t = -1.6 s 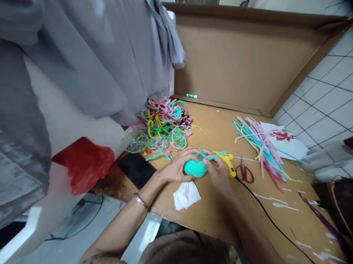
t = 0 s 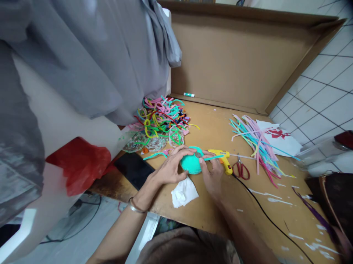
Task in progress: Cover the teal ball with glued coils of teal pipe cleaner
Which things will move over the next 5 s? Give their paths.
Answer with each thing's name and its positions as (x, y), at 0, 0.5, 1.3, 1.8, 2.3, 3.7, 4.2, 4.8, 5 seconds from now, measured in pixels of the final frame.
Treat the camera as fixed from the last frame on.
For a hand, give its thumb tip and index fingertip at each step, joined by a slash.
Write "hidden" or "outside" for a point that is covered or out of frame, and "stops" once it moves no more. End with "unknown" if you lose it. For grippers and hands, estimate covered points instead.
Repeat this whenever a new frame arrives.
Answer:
teal pipe cleaner: (213, 158) (213, 160) (208, 166) (204, 165) (197, 162) hidden hidden hidden hidden
left hand: (187, 173)/(194, 155) (186, 171)/(196, 157) (197, 175)/(194, 159) (195, 171)/(193, 155) (193, 173)/(191, 154) (192, 177)/(191, 155) stops
right hand: (202, 159)/(201, 159) (202, 159)/(201, 160) (199, 166)/(198, 162) (214, 158)/(215, 154) (217, 158)/(227, 159) (218, 159)/(222, 158) (218, 159)/(221, 158) (219, 159)/(221, 160) (219, 159)/(221, 162)

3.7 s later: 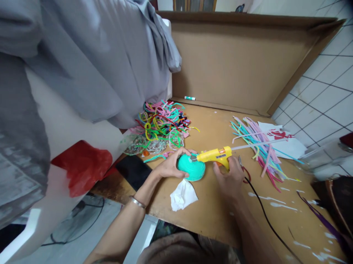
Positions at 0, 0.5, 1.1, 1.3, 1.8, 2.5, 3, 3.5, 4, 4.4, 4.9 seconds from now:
yellow hot glue gun: (217, 155) (216, 155) (217, 156) (217, 156) (217, 157) (217, 159) (218, 159) (219, 158) (218, 158) (217, 158) (228, 153)
right hand: (217, 162)/(221, 161) (217, 161)/(220, 161) (218, 162)/(220, 163) (218, 162)/(220, 164) (219, 163)/(220, 164) (221, 164)/(222, 159) (221, 164)/(223, 159) (222, 165)/(223, 162) (222, 164)/(223, 162) (221, 165)/(222, 162) (224, 160)/(229, 162)

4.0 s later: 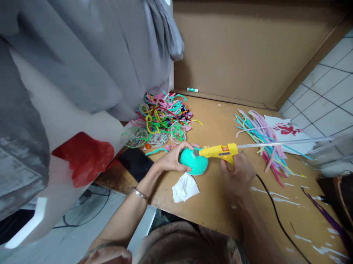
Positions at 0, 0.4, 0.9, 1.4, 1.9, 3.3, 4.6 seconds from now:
yellow hot glue gun: (222, 152) (221, 151) (232, 147) (227, 153) (232, 156) stops
teal pipe cleaner: hidden hidden hidden hidden (198, 158) (209, 153) (209, 153)
right hand: (225, 158)/(226, 156) (225, 159)/(226, 156) (228, 154)/(232, 156) (226, 157)/(234, 156) (195, 161)/(194, 152) (204, 156)/(203, 159) (204, 156)/(202, 158)

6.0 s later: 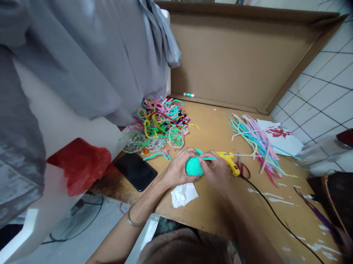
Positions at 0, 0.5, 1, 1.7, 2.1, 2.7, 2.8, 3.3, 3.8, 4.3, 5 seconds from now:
yellow hot glue gun: (228, 158) (228, 158) (224, 157) (228, 144) (222, 148) (223, 153) stops
left hand: (199, 177)/(197, 160) (193, 178)/(196, 157) (192, 175)/(192, 155) (192, 177)/(191, 152) (191, 179)/(192, 155) (188, 184)/(194, 162) stops
right hand: (201, 159)/(199, 160) (210, 160)/(208, 159) (222, 160)/(230, 162) (228, 152)/(234, 147) (223, 154)/(227, 151) (224, 157)/(227, 157) (224, 158)/(227, 157) (224, 159)/(225, 158) (225, 160)/(226, 158) stops

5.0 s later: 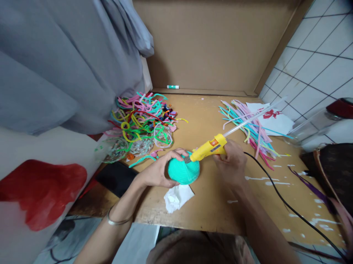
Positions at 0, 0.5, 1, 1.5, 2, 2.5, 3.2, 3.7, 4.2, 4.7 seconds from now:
yellow hot glue gun: (211, 147) (213, 147) (211, 148) (219, 142) (224, 149) (223, 148) (224, 149) (225, 151) (238, 150) (233, 151)
left hand: (180, 186)/(183, 163) (180, 186)/(183, 163) (180, 186)/(183, 163) (180, 185)/(183, 162) (180, 185)/(182, 160) (181, 183)/(181, 158) (184, 177)/(187, 154) (185, 179)/(189, 156) stops
right hand: (218, 153)/(219, 153) (219, 153)/(220, 154) (219, 153)/(218, 154) (217, 149)/(222, 150) (223, 154)/(231, 153) (221, 155)/(232, 155) (232, 159)/(234, 154) (237, 163)/(236, 158) (244, 162)/(244, 159) (235, 161)/(238, 151)

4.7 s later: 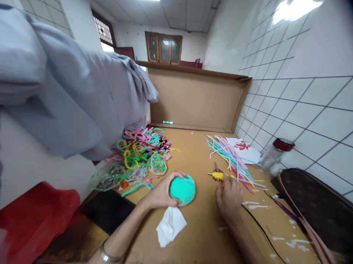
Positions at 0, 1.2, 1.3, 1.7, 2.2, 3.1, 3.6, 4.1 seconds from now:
teal ball: (183, 190) (185, 186) (185, 185) (183, 188) (184, 185) (182, 183) stops
yellow hot glue gun: (218, 176) (227, 178) stops
left hand: (179, 202)/(183, 177) (180, 200)/(186, 176) (180, 201)/(186, 177) (180, 202)/(185, 178) (181, 199)/(185, 176) (181, 196)/(184, 174) (181, 193)/(184, 173) (181, 191)/(185, 173)
right hand: (221, 184)/(222, 175) (204, 179)/(201, 175) (203, 181)/(200, 176) (192, 185)/(192, 181) (176, 226)/(173, 218) (183, 228)/(177, 214) (187, 240)/(175, 213) (184, 242)/(175, 209)

